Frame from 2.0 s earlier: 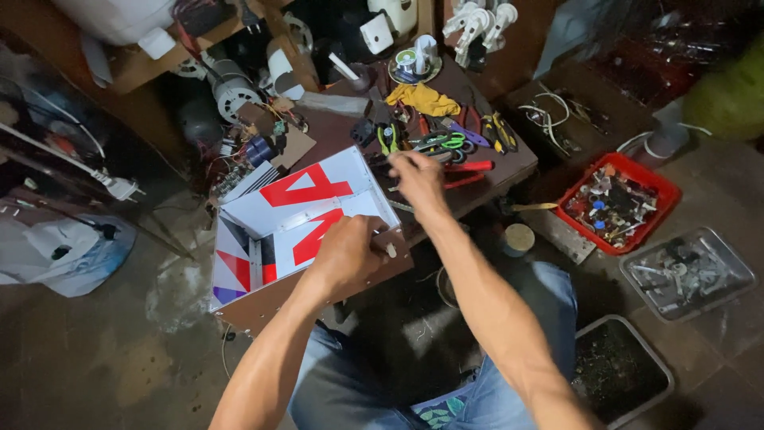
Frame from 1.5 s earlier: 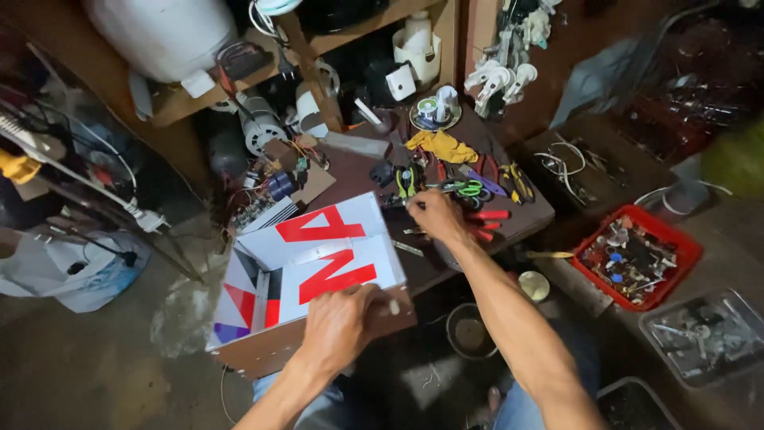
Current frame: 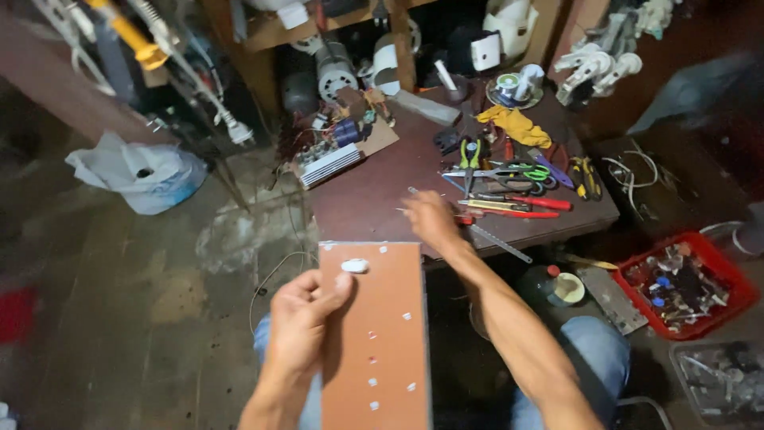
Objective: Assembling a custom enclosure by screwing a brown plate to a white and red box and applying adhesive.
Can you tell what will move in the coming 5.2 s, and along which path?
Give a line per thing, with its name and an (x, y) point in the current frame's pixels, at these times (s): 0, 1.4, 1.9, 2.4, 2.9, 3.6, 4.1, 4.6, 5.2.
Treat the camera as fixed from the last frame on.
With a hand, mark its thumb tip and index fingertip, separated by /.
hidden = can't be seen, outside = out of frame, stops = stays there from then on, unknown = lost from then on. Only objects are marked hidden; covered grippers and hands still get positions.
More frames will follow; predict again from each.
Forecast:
brown, white and red box enclosure: (374, 334) (427, 341) (425, 325) (431, 327) (435, 329) (443, 333) (443, 330) (441, 350) (435, 341)
left hand: (348, 280)/(337, 292) (394, 318)/(399, 296) (392, 314)/(410, 303) (385, 339)/(404, 320) (387, 333)/(412, 315) (394, 347)/(416, 347) (393, 340)/(418, 319) (367, 329)/(387, 318) (357, 315)/(382, 308)
right hand: (408, 212)/(403, 201) (424, 305)/(420, 274) (421, 304)/(417, 295) (424, 318)/(425, 308) (428, 321)/(430, 314) (429, 326)/(445, 316) (439, 319)/(443, 319) (472, 265)/(465, 261) (487, 205)/(476, 200)

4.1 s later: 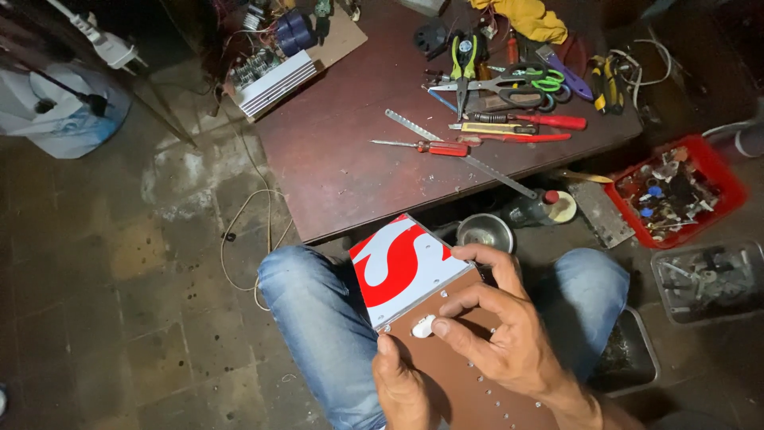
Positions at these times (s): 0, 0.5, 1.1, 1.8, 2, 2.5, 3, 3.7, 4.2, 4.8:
brown, white and red box enclosure: (444, 325) (439, 332) (432, 328) (439, 325) (438, 333) (436, 334) (429, 337) (425, 332) (429, 333) (435, 334)
yellow utility knife: (495, 128) (495, 128) (480, 128) (485, 153) (463, 311) (448, 337) (441, 330) hidden hidden (555, 292)
left hand: (382, 338)/(410, 301) (349, 319)/(371, 296) (334, 308)/(365, 289) (352, 310)/(383, 280) (378, 316)/(413, 285) (399, 326)/(422, 291) (407, 330)/(422, 293) (403, 331)/(429, 298) (401, 331)/(421, 295) (339, 331)/(383, 294)
right hand: (440, 323)/(446, 319) (477, 235)/(467, 227) (485, 134)/(470, 127) (481, 172)/(480, 144) (472, 332)/(451, 295) (449, 354)/(450, 350) (467, 350)/(465, 354) (469, 361)/(460, 356) (476, 372)/(449, 352) (542, 311)/(517, 285)

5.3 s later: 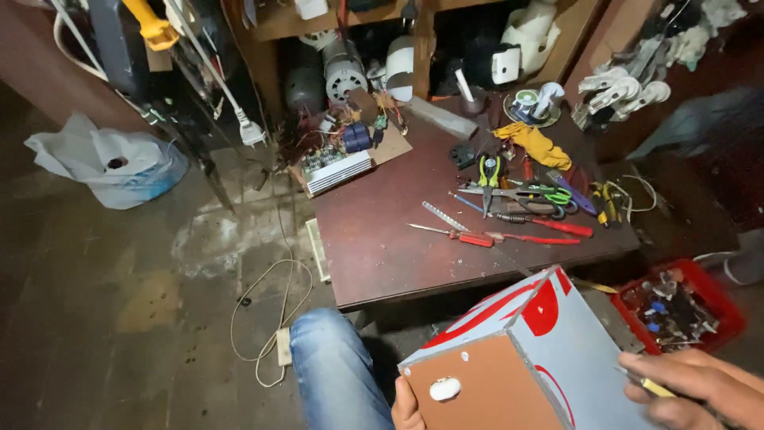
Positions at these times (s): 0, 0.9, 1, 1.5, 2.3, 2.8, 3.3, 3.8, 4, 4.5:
brown, white and red box enclosure: (513, 364) (511, 404) (516, 409) (527, 421) (528, 422) (528, 421) (527, 429) (535, 427) stops
yellow utility knife: (657, 388) (532, 372) (553, 357) (517, 393) (516, 396) (550, 389) (586, 396) (589, 393) (591, 397) (589, 399)
left hand: (401, 369)/(446, 343) (429, 354)/(476, 335) (434, 361)/(480, 343) (462, 378)/(497, 369) (462, 377)/(494, 365) (455, 383)/(488, 363) (465, 401)/(482, 365) (465, 405)/(484, 370) stops
right hand: (662, 404)/(621, 353) (550, 391)/(522, 359) (556, 391)/(524, 360) (532, 391)/(504, 379) (535, 398)/(502, 378) (528, 388)/(512, 358) (535, 395)/(531, 347) (527, 395)/(526, 343) (525, 402)/(524, 349) (520, 403)/(524, 347)

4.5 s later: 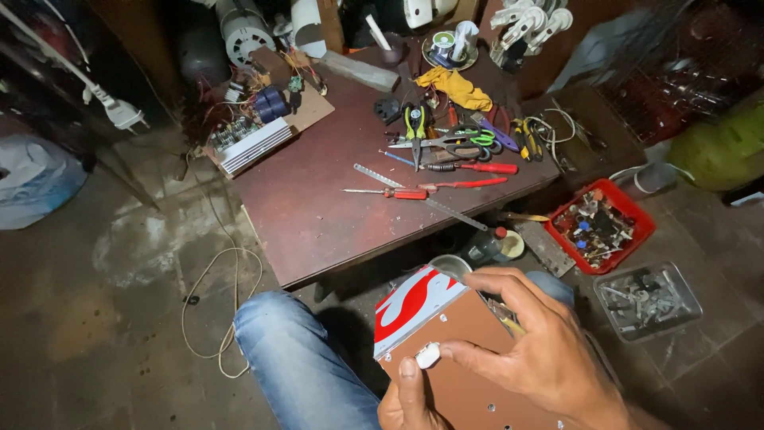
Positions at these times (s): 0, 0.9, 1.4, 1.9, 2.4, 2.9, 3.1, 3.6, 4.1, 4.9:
yellow utility knife: (511, 324) (506, 311) (501, 305) (499, 305) (493, 341) (477, 374) (470, 370) (465, 367) stops
left hand: (404, 353)/(423, 320) (403, 350)/(421, 320) (401, 333)/(421, 305) (400, 348)/(416, 324) (389, 328)/(424, 308) (389, 331)/(429, 308) (386, 336)/(425, 313) (387, 336)/(425, 313) (383, 333)/(422, 308) (380, 339)/(418, 315)
right hand: (452, 342)/(452, 289) (451, 330)/(453, 276) (443, 326)/(449, 270) (442, 324)/(451, 267) (520, 346)/(492, 308) (481, 387)/(462, 337) (470, 380)/(454, 329) (457, 388)/(443, 339) (460, 377)/(446, 330) (449, 390)/(435, 340)

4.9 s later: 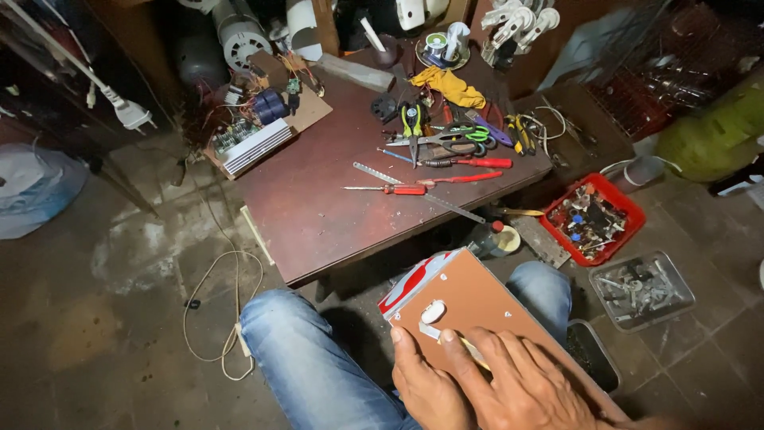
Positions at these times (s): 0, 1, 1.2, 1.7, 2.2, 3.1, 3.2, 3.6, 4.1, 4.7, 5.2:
brown, white and red box enclosure: (475, 332) (473, 333) (471, 333) (467, 328) (419, 338) (425, 332) (427, 334) (437, 336) (437, 342) (442, 340) (451, 324)
yellow utility knife: (470, 348) (466, 348) (464, 348) (462, 341) (448, 322) (445, 306) (453, 306) (484, 281) (470, 297) (473, 296) (473, 282)
left hand: (392, 323)/(427, 300) (386, 326)/(422, 301) (383, 328)/(418, 303) (374, 331)/(408, 305) (348, 337)/(380, 310) (356, 339)/(385, 312) (357, 344)/(384, 318) (356, 344)/(384, 316) (363, 331)/(383, 315) (361, 331)/(385, 316) (350, 309)/(383, 298)
right hand: (461, 366)/(444, 322) (460, 372)/(443, 327) (457, 367)/(439, 323) (452, 364)/(434, 323) (470, 343)/(445, 310) (474, 321)/(448, 293) (479, 322)/(452, 295) (486, 287)/(474, 278) (475, 304)/(460, 297) (478, 305)/(459, 299) (479, 297)/(466, 292)

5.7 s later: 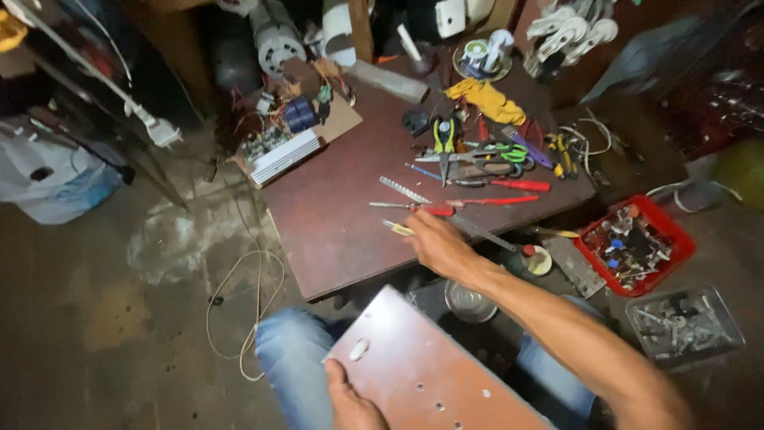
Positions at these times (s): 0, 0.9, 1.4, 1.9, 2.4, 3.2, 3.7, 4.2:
brown, white and red box enclosure: (424, 376) (361, 298) (338, 265) (330, 249) (327, 244) stops
yellow utility knife: (406, 231) (401, 219) (402, 211) hidden hidden hidden hidden hidden
left hand: (332, 362)/(368, 358) (272, 218)/(262, 232) (282, 147)/(287, 186) (259, 161)/(290, 181) (250, 169)/(286, 181) (289, 167)/(293, 184) (297, 167)/(294, 181) (284, 164)/(295, 178)
right hand: (410, 239)/(406, 238) (425, 225)/(420, 219) (429, 224)/(428, 222) (393, 194)/(382, 187) (366, 225)/(370, 194) stops

